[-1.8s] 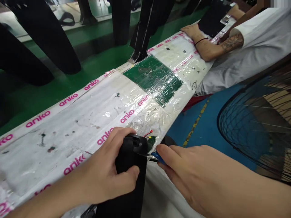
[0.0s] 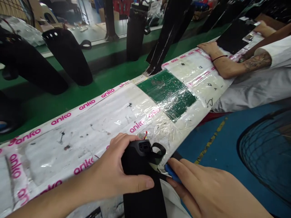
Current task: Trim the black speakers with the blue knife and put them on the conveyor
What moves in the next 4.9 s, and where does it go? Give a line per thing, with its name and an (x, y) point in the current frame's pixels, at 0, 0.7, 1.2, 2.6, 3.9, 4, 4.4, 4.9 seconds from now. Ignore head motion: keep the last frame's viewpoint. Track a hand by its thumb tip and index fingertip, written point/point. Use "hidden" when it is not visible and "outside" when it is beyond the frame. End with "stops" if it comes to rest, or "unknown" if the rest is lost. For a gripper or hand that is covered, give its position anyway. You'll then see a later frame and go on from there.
black speaker with loop strap: (142, 179) (139, 172) (139, 171) (139, 174) (141, 182) (139, 181) (139, 176) (148, 178)
blue utility knife: (170, 172) (167, 170) (165, 170) (167, 163) (168, 162) (187, 164) (167, 167) (166, 165)
left hand: (152, 182)/(144, 143) (148, 182)/(142, 153) (149, 181)/(143, 152) (151, 169)/(142, 155) (151, 171)/(137, 153) (151, 172)/(137, 153) (153, 176)/(137, 155) (132, 165)/(130, 152)
right hand: (178, 173)/(166, 167) (181, 170)/(164, 161) (182, 172)/(163, 164) (185, 167)/(170, 166) (180, 164)/(172, 165) (191, 164)/(183, 168) (182, 172)/(159, 160) (175, 165)/(158, 156)

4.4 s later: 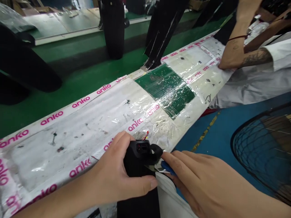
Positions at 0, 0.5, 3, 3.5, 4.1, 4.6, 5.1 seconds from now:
black speaker with loop strap: (139, 179) (148, 180) hidden (150, 180) (150, 185) (157, 173) (124, 183)
blue utility knife: (167, 168) (167, 167) (162, 182) (157, 177) (185, 181) (188, 160) (160, 174)
left hand: (153, 178)/(136, 156) (131, 168)/(128, 153) unknown
right hand: (183, 172)/(159, 160) (176, 167)/(159, 157) (187, 189)/(164, 179) (170, 180)/(164, 179) (166, 194)/(169, 172) (174, 166)/(175, 155) (166, 172)/(151, 159)

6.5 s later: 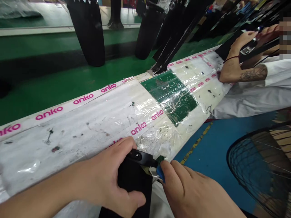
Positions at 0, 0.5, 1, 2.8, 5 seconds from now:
black speaker with loop strap: (132, 185) (135, 196) (135, 193) (133, 195) (140, 191)
blue utility knife: (160, 173) (168, 173) (161, 171) hidden (220, 169)
left hand: (134, 195)/(131, 163) (144, 192)/(133, 166) (141, 191)/(133, 166) (140, 196)/(139, 156) (148, 203)/(138, 156)
right hand: (180, 187)/(159, 167) (187, 181)/(176, 186) (178, 175)/(161, 168) unknown

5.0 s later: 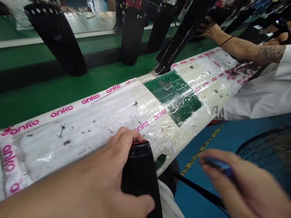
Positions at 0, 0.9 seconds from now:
black speaker with loop strap: (140, 180) (134, 182)
blue utility knife: (218, 166) (166, 175)
left hand: (146, 191)/(139, 150) (139, 197)/(136, 157)
right hand: (206, 162)/(196, 159) (166, 178)/(157, 165)

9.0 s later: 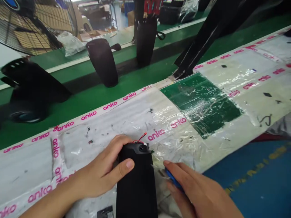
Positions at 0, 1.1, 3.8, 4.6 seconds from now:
blue utility knife: hidden hidden (163, 182) (153, 178)
black speaker with loop strap: (135, 182) (132, 161) (118, 191) (121, 188)
left hand: (130, 159)/(138, 143) (132, 156)/(141, 142) (120, 201)/(125, 172) (127, 204)/(128, 171)

